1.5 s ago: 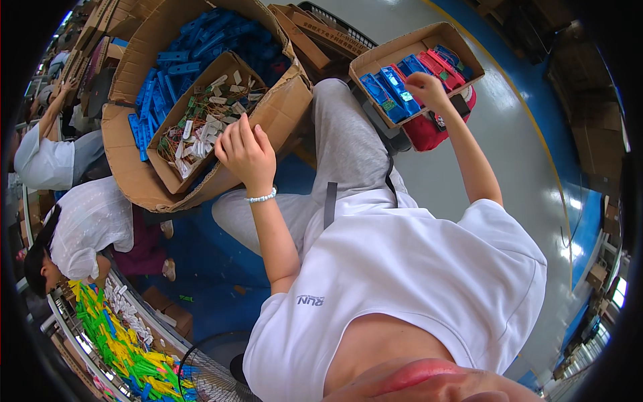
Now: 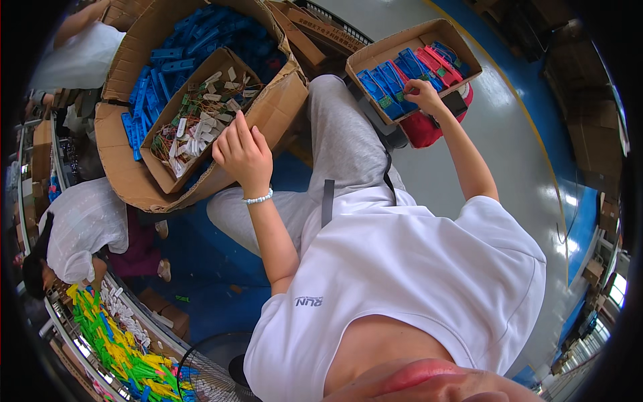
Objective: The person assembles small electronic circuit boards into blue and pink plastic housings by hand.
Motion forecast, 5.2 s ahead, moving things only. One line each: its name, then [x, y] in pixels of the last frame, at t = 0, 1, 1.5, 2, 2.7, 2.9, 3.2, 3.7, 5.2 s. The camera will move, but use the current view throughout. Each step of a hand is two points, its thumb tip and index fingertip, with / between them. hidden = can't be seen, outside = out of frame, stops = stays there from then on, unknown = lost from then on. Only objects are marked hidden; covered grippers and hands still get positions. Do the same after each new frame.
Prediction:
right hand: [406, 97]/[406, 91] [411, 87]/[411, 81] [410, 92]/[409, 86] [421, 105]/[422, 102] [448, 72]/[447, 67] [431, 65]/[433, 59] [395, 90]/[400, 75] [400, 96]/[399, 90] [421, 81]/[425, 66]

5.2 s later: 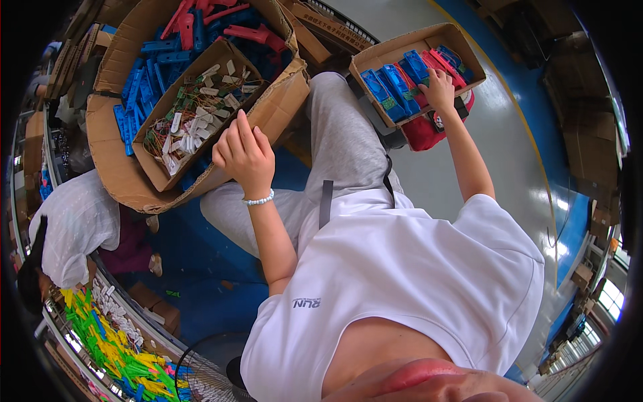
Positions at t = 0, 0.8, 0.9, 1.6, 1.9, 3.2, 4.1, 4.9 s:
pink plastic housing: hidden hidden hidden [222, 25] [158, 110] [146, 184] [131, 123] [134, 95]
left hand: [254, 125]/[241, 110] [203, 168]/[194, 160] [204, 170]/[195, 163] [204, 166]/[192, 159] [152, 151]/[115, 158] [142, 172]/[138, 172] [148, 110]/[134, 112] [149, 108]/[129, 103]
right hand: [424, 84]/[429, 69] [307, 15]/[303, 9] [269, 16]/[268, 12] [222, 13]/[221, 8] [152, 93]/[143, 89] [236, 106]/[232, 104] [167, 87]/[150, 92] [161, 92]/[151, 92]

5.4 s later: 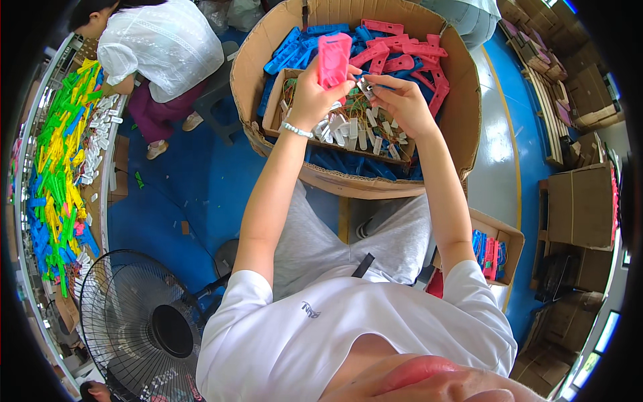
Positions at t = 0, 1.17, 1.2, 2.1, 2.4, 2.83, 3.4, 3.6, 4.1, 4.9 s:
pink plastic housing: [335, 62] [325, 72] [325, 74] [366, 106] [368, 114] [368, 121] [339, 89] [320, 85] [380, 147] [400, 188]
green circuit board with wires: [365, 86] [366, 90] [367, 92] [366, 151] [370, 162] [370, 165] [345, 111] [330, 134] [375, 186] [389, 213]
left hand: [349, 80]/[341, 58] [358, 80]/[345, 64] [358, 80]/[345, 65] [347, 81]/[350, 63] [356, 111]/[359, 87] [351, 115]/[354, 95] [333, 77]/[328, 58] [325, 80]/[311, 57] [380, 149]/[372, 99] [367, 168]/[406, 169]
right hand: [376, 88]/[365, 77] [385, 83]/[381, 76] [385, 84]/[382, 77] [379, 103]/[376, 97] [381, 109]/[379, 103] [382, 111]/[382, 101] [351, 146]/[348, 137] [383, 121]/[384, 112] [409, 93]/[409, 82] [407, 116]/[405, 105]

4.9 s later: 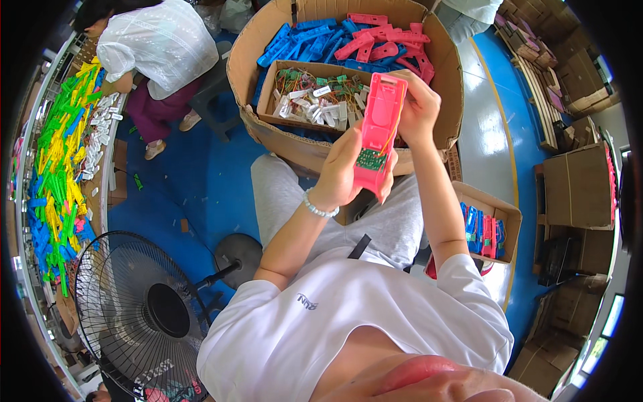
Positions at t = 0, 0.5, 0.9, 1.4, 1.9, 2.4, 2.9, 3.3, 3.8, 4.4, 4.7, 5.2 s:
pink plastic housing: [379, 133] [388, 137] [443, 171] [483, 236] stops
green circuit board with wires: [372, 159] [378, 162] [431, 188] [480, 245] [485, 241] stops
pink plastic housing: hidden hidden hidden hidden hidden [426, 56] [387, 49] [296, 110] [252, 133] [343, 59] [326, 58] [324, 65]
green circuit board with wires: hidden hidden hidden hidden hidden hidden hidden hidden hidden [366, 65] [361, 73] [366, 84]
left hand: [351, 126]/[388, 129] [371, 150]/[367, 137] [408, 180]/[403, 147] [360, 159]/[366, 144] [312, 127]/[316, 119] [312, 134]/[316, 121] [312, 105]/[319, 95] [314, 120]/[307, 96] [266, 132]/[260, 111] [354, 80]/[341, 54] [353, 79]/[341, 61] [359, 84]/[336, 63]
right hand: [388, 86]/[385, 76] [388, 133]/[381, 117] [429, 168]/[429, 155] [479, 227]/[481, 227] [485, 226]/[489, 226] [424, 69]/[429, 68] [403, 50]/[395, 34] [329, 87]/[314, 73] [364, 83]/[362, 78] [378, 57]/[371, 51] [380, 75]/[371, 67] [382, 83]/[377, 75]

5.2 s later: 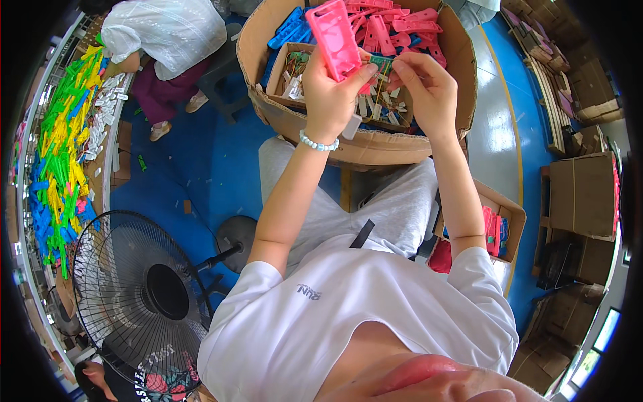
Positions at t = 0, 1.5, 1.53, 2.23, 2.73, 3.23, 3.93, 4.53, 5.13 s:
pink plastic housing: [339, 44] [345, 40] [347, 39] [371, 89] [374, 118] [369, 124] [409, 145] [496, 238] hidden
green circuit board with wires: [381, 66] [348, 48] [350, 46] [365, 113] [374, 137] [365, 156] [402, 170] hidden hidden
left hand: [374, 65]/[351, 44] [330, 39]/[321, 10] [329, 36]/[320, 8] [357, 80]/[367, 61] [356, 106]/[369, 84] [344, 126]/[361, 96] [395, 163]/[384, 127] [372, 121]/[376, 110] [406, 91]/[421, 88]
right hand: [397, 66]/[392, 58] [363, 108]/[356, 90] [357, 115]/[351, 100] [401, 43]/[399, 32] [391, 71]/[380, 58] [364, 88]/[363, 77] [410, 152]/[409, 134] [494, 228]/[496, 225] [496, 221]/[500, 221]

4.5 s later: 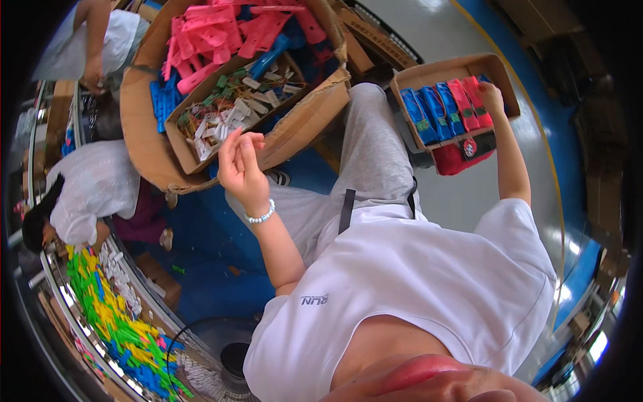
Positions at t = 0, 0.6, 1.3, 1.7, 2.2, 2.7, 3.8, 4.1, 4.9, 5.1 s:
blue plastic housing: [268, 57] [282, 37] [183, 83] [164, 127] [136, 190] [131, 141] [155, 144] stops
green circuit board with wires: hidden hidden hidden hidden [217, 96] [170, 96] [185, 140] [186, 141] [171, 132] [181, 121]
left hand: [244, 141]/[240, 127] [279, 55]/[288, 39] [192, 103]/[175, 109] [167, 134]/[151, 122] [153, 179]/[147, 165] [160, 121]/[148, 125] [153, 150]/[161, 126] [161, 149]/[152, 132] [156, 146]/[144, 127] [159, 143]/[141, 124]
right hand: [476, 89]/[476, 84] [473, 82]/[476, 79] [202, 50]/[194, 39] [172, 85]/[156, 84] [218, 98]/[214, 93] [176, 92]/[168, 90] [182, 126]/[181, 121] [185, 130]/[186, 121] [200, 108]/[199, 107] [219, 132]/[221, 130]

